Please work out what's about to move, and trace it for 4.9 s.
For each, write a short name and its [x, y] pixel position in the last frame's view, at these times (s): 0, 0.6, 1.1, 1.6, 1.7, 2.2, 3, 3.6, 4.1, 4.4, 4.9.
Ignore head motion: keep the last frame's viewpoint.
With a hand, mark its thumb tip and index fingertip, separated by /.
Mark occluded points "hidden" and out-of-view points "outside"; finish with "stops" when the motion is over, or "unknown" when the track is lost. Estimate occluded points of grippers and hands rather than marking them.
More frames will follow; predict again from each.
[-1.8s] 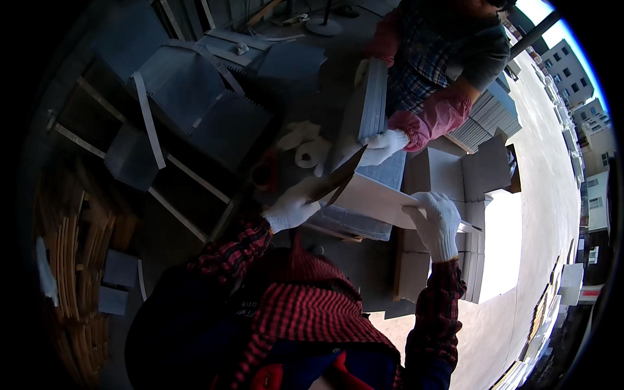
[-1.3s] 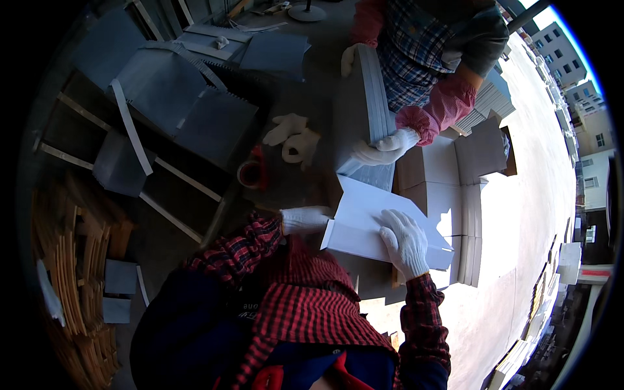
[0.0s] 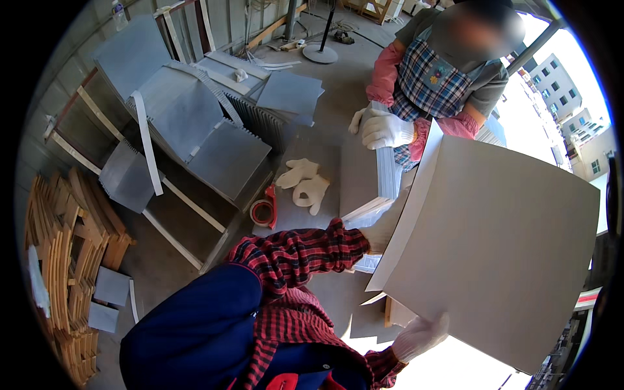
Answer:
white cardboard box: [483, 244] [461, 215] [450, 169] [449, 178] [449, 177] [424, 158] [382, 161] [356, 166] [364, 177] [362, 173] [368, 180]
left hand: [412, 212]/[423, 217] [382, 130]/[385, 130] [365, 105]/[371, 108] [371, 86]/[375, 93] [376, 88]/[377, 89] [408, 40]/[414, 33] [404, 81]/[398, 88] [371, 124]/[365, 126] [381, 127]/[378, 129] [383, 126]/[382, 126] [392, 157]/[390, 126]
right hand: [441, 307]/[444, 300] [387, 262]/[403, 260] [385, 226]/[397, 226] [380, 227]/[393, 235] [380, 225]/[391, 230] [381, 189]/[392, 192] [362, 205]/[380, 208] [339, 244]/[339, 244] [401, 206]/[408, 201] [386, 182]/[388, 185] [390, 197]/[391, 194]

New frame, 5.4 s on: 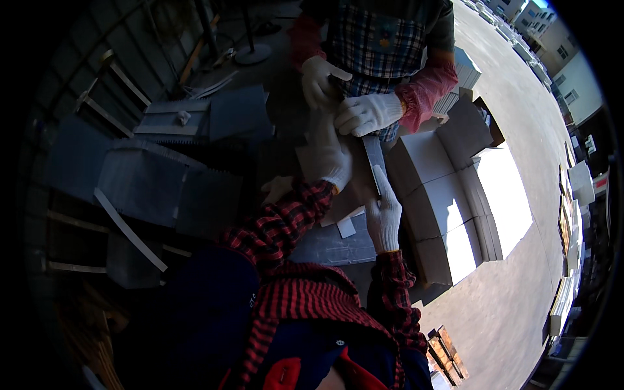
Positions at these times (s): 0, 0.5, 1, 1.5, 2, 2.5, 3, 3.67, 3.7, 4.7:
white cardboard box: [349, 161] [338, 169] [337, 158] stops
red tape dispenser: [260, 243] [260, 243] [260, 243] [269, 244] [308, 275] [305, 258] [278, 187] [349, 132] [345, 131] [334, 128]
left hand: [345, 137]/[333, 115] [300, 143]/[304, 135] [194, 201]/[194, 194] [206, 235]/[212, 232] [271, 238]/[293, 267] [293, 245]/[296, 239] [272, 142]/[269, 161] [329, 86]/[326, 95] [327, 89]/[325, 97] [305, 143]/[317, 127]
right hand: [368, 189]/[380, 167] [362, 194]/[367, 174] [356, 214]/[363, 195] [274, 247]/[284, 239] [323, 274]/[322, 248] [331, 267]/[333, 240] [313, 234]/[317, 195] [383, 169]/[378, 134] [374, 170]/[374, 134] [360, 169]/[362, 133]

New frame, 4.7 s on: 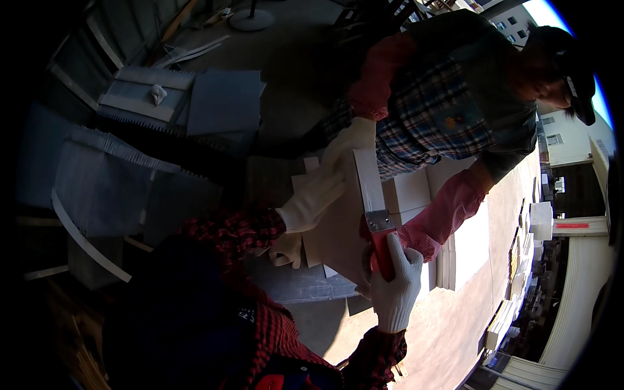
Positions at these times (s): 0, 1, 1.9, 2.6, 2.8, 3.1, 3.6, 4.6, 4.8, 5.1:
white cardboard box: [343, 216] [351, 219] [347, 221] [348, 218] [354, 225] [352, 230] [333, 213] [352, 207] [358, 211] [349, 234]
red tape dispenser: [380, 244] [374, 338] hidden hidden hidden hidden hidden hidden [263, 277] [263, 277]
left hand: [319, 199]/[337, 184] [355, 245]/[390, 248] [375, 280]/[384, 281] [379, 284]/[386, 287] [381, 284]/[389, 288] [362, 271]/[375, 265] [301, 238]/[292, 227] [310, 240]/[317, 237] [314, 248]/[318, 241] [319, 272]/[314, 265]
right hand: [383, 268]/[396, 237] [362, 348]/[380, 336] [320, 324]/[323, 323] [271, 273]/[270, 263] [308, 295]/[306, 286] [395, 266]/[400, 247] [355, 258]/[371, 231] [396, 245]/[409, 214] [404, 247]/[411, 222] [404, 258]/[397, 240]

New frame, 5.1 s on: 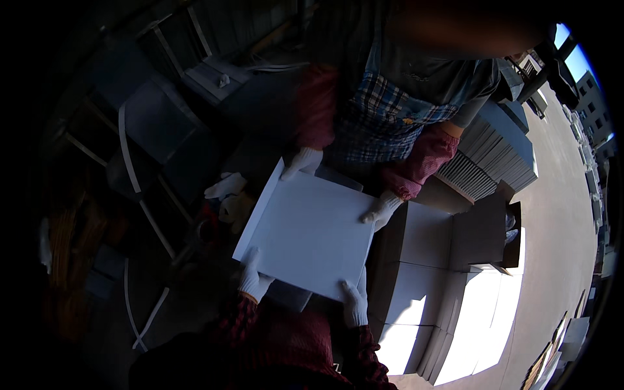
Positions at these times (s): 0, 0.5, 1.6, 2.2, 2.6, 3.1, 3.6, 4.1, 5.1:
white cardboard box: [307, 234] [281, 214] [304, 202] [320, 217] [310, 220] [313, 221] [316, 237] [312, 238] [310, 227]
left hand: [255, 249]/[261, 247] [246, 253]/[234, 240] [291, 278]/[276, 255] [298, 281]/[311, 257] [315, 214]/[307, 183] [299, 200]/[305, 187] [298, 204]/[305, 191] [293, 264]/[313, 272] [278, 260]/[306, 268]
right hand: [348, 282]/[358, 265] [322, 271]/[320, 263] [301, 285]/[303, 285] [317, 274]/[317, 259] [323, 251]/[335, 230] [303, 242]/[330, 219] [302, 264]/[334, 257] [284, 296]/[323, 284] [285, 288]/[312, 285]

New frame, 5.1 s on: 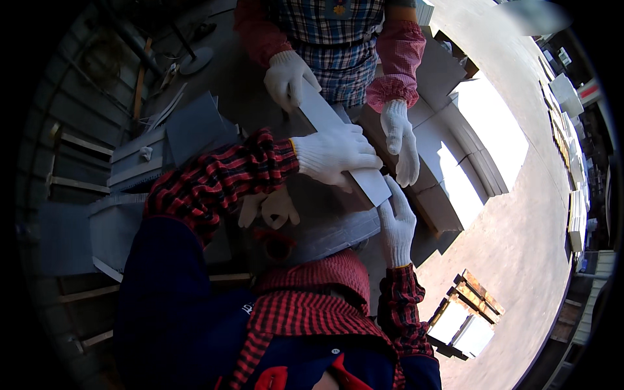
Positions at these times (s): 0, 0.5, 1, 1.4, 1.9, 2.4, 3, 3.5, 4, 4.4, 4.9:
red tape dispenser: [276, 245] [276, 245] [276, 245] [276, 245] [276, 245] [286, 247] [280, 218] [271, 210] [341, 209] [311, 121] [308, 119]
left hand: [350, 187]/[376, 166] [356, 190]/[381, 166] [357, 186]/[383, 159] [337, 243]/[340, 215] [295, 296]/[296, 284] [229, 244]/[234, 239] [261, 173]/[280, 197] [255, 186]/[283, 196] [271, 81]/[268, 103] [291, 70]/[284, 80] [304, 95]/[305, 100]
right hand: [379, 196]/[389, 177] [365, 214]/[389, 177] [372, 198]/[375, 174] [369, 195]/[365, 180] [295, 253]/[299, 233] [301, 250]/[301, 245] [319, 226]/[321, 198] [322, 226]/[323, 199] [404, 245]/[410, 204] [367, 155]/[359, 120] [357, 154]/[352, 123]

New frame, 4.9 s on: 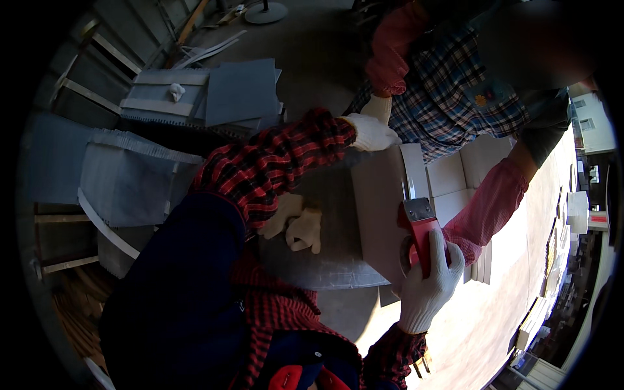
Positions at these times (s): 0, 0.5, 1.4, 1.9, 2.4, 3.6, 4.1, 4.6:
white cardboard box: [390, 205] [390, 205] [395, 224] [396, 216] [392, 219] [389, 207] [392, 188] [390, 196]
red tape dispenser: [419, 236] [417, 239] [414, 342] [415, 345] [403, 312] [312, 262] stops
left hand: [389, 146]/[383, 145] [366, 175]/[383, 157] [387, 213]/[430, 210] [390, 251]/[437, 244] [411, 280]/[429, 269] [389, 262]/[393, 249] [351, 228]/[349, 222] [359, 220]/[346, 220]
right hand: [423, 260]/[437, 235] [419, 258]/[434, 230] [407, 335]/[429, 328] [407, 348]/[420, 339] [401, 316]/[408, 303] [426, 259]/[449, 244] [427, 237]/[444, 222] [441, 222]/[432, 207]

